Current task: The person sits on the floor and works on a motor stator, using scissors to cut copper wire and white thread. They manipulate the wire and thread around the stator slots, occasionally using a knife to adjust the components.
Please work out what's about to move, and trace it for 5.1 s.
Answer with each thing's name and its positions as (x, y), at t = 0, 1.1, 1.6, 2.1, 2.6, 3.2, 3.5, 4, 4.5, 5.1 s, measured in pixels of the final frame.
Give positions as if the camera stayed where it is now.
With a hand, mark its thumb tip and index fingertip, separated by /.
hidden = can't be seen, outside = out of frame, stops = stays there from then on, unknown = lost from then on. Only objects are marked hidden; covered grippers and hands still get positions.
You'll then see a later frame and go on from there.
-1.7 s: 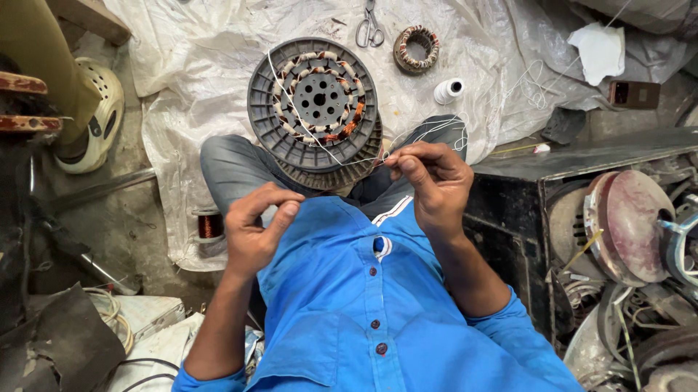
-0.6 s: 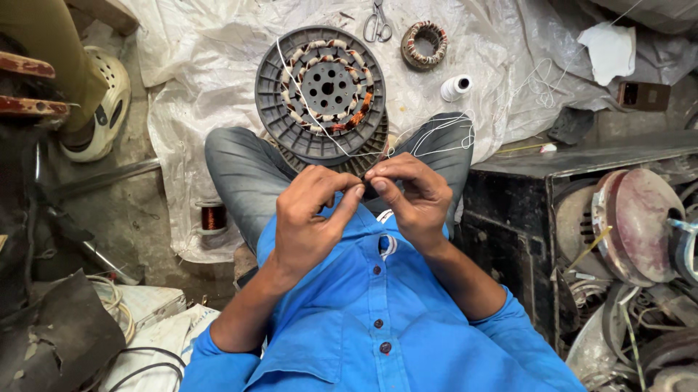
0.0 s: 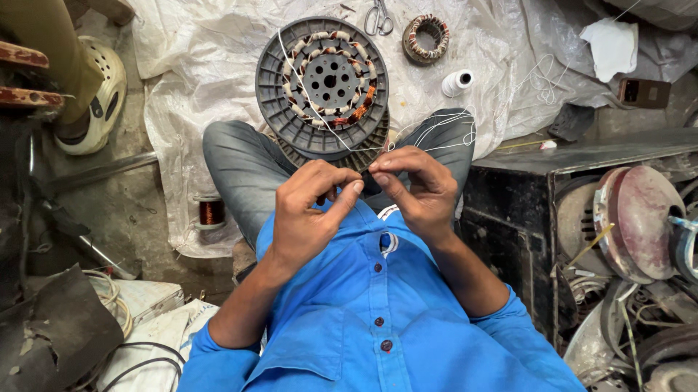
short piece of thin copper wire: (365, 172) (366, 176) (364, 177) (359, 182) (358, 185) (358, 195) stops
left hand: (358, 185)/(356, 178) (357, 191)/(357, 182) (353, 187)/(351, 181) (350, 190)/(349, 183) (350, 192)/(347, 187) (352, 199)/(349, 190) (352, 208)/(353, 198) (346, 205)/(346, 195) (350, 207)/(350, 197) (358, 205)/(354, 193)
right hand: (376, 178)/(382, 165) (377, 181)/(387, 163) (377, 182)/(389, 161) (358, 200)/(374, 183) (358, 192)/(364, 182) (361, 200)/(364, 190) (365, 204)/(369, 197) stops

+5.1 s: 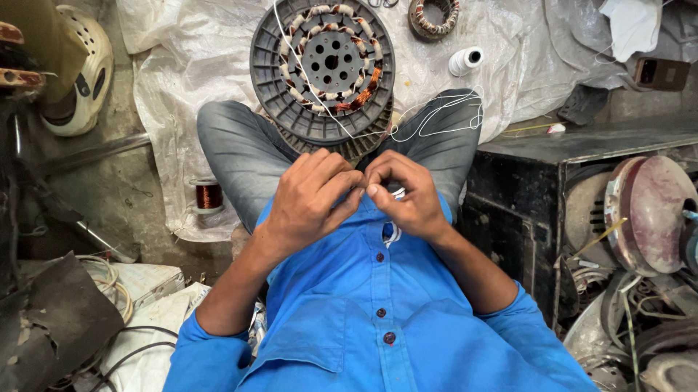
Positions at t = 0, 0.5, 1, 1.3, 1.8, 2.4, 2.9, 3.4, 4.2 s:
left hand: (361, 193)/(357, 181) (351, 185)/(343, 177) (354, 187)/(348, 179) (354, 192)/(352, 180) (349, 193)/(347, 181) (357, 195)/(353, 184) (348, 186)/(343, 181) (353, 194)/(350, 183) (348, 189)/(346, 179)
right hand: (370, 191)/(374, 187) (359, 195)/(367, 182) (363, 182)/(363, 174) (368, 188)/(370, 182) (367, 194)/(367, 183) (362, 198)/(367, 188) (358, 185)/(364, 180) (364, 190)/(366, 190) (356, 188)/(360, 178)

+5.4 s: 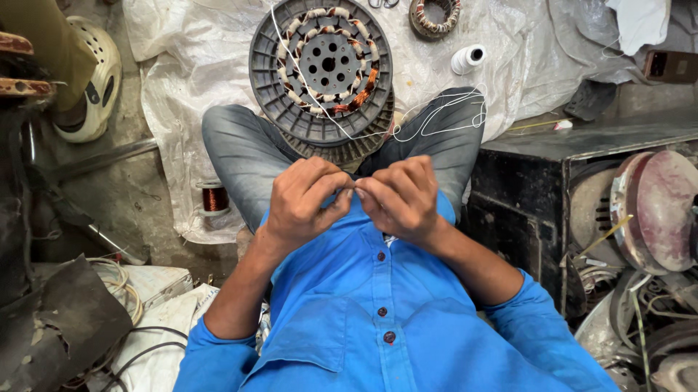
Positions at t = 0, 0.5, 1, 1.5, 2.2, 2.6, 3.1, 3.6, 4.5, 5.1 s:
right hand: (360, 187)/(365, 182) (364, 193)/(365, 182) (363, 189)/(365, 190) (358, 185)/(357, 178) (366, 188)/(366, 179) (365, 194)/(368, 193) (355, 194)/(363, 184) (362, 208)/(360, 197) (356, 196)/(373, 176) (368, 197)/(364, 198)

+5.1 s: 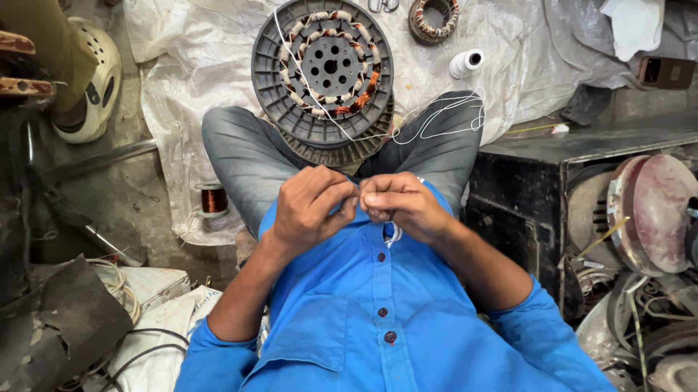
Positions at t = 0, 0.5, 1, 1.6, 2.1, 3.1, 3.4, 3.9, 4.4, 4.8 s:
right hand: (369, 199)/(365, 199) (360, 191)/(365, 184) (367, 194)/(373, 181) (365, 190)/(367, 189) (362, 190)/(363, 184) (364, 181)/(365, 177) (365, 199)/(365, 189) (362, 189)/(364, 183) (364, 199)/(364, 184) (365, 193)/(371, 185)

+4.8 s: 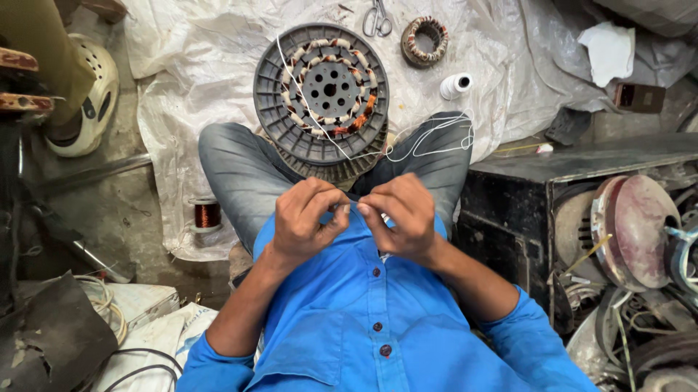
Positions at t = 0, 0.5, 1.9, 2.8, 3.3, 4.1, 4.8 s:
short piece of thin copper wire: (354, 201) (353, 197) (355, 198) (350, 193) (356, 197) (346, 150) (333, 127)
left hand: (348, 203)/(340, 199) (343, 199)/(336, 196) (346, 197)/(338, 195) (343, 195)/(336, 193) (350, 196)/(342, 191) (339, 153)/(335, 148) (333, 128)/(323, 122)
right hand: (361, 205)/(367, 197) (357, 203)/(365, 191) (364, 205)/(370, 191) (362, 200)/(364, 187) (370, 192)/(369, 208) (420, 50)/(420, 67) (366, 41)/(381, 24)

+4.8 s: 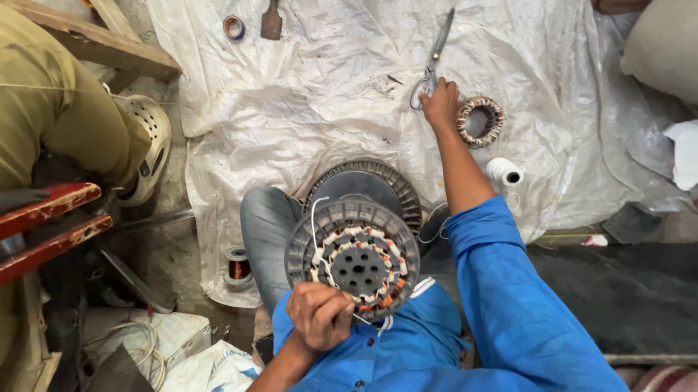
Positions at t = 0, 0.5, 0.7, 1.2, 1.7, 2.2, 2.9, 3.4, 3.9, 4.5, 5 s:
metal scissors: (434, 61) (435, 86) (462, 117) outside outside outside (452, 219) outside stops
short piece of thin copper wire: (356, 303) (356, 294) (355, 293) outside outside outside (318, 384) (333, 367) (306, 389) outside (353, 379)
left hand: (355, 298)/(345, 299) (354, 284)/(343, 287) (347, 294)/(338, 296) outside outside outside (315, 390)/(316, 384) (325, 377)/(326, 365) outside/(306, 385) outside (343, 384)/(355, 380)
right hand: (418, 94)/(438, 76) (434, 86)/(436, 86) (496, 98)/(463, 103) (468, 371)/(512, 321) outside/(447, 360) (419, 388)/(441, 340) (444, 179)/(450, 161) (429, 390)/(430, 373) outside outside (385, 364)/(395, 372)

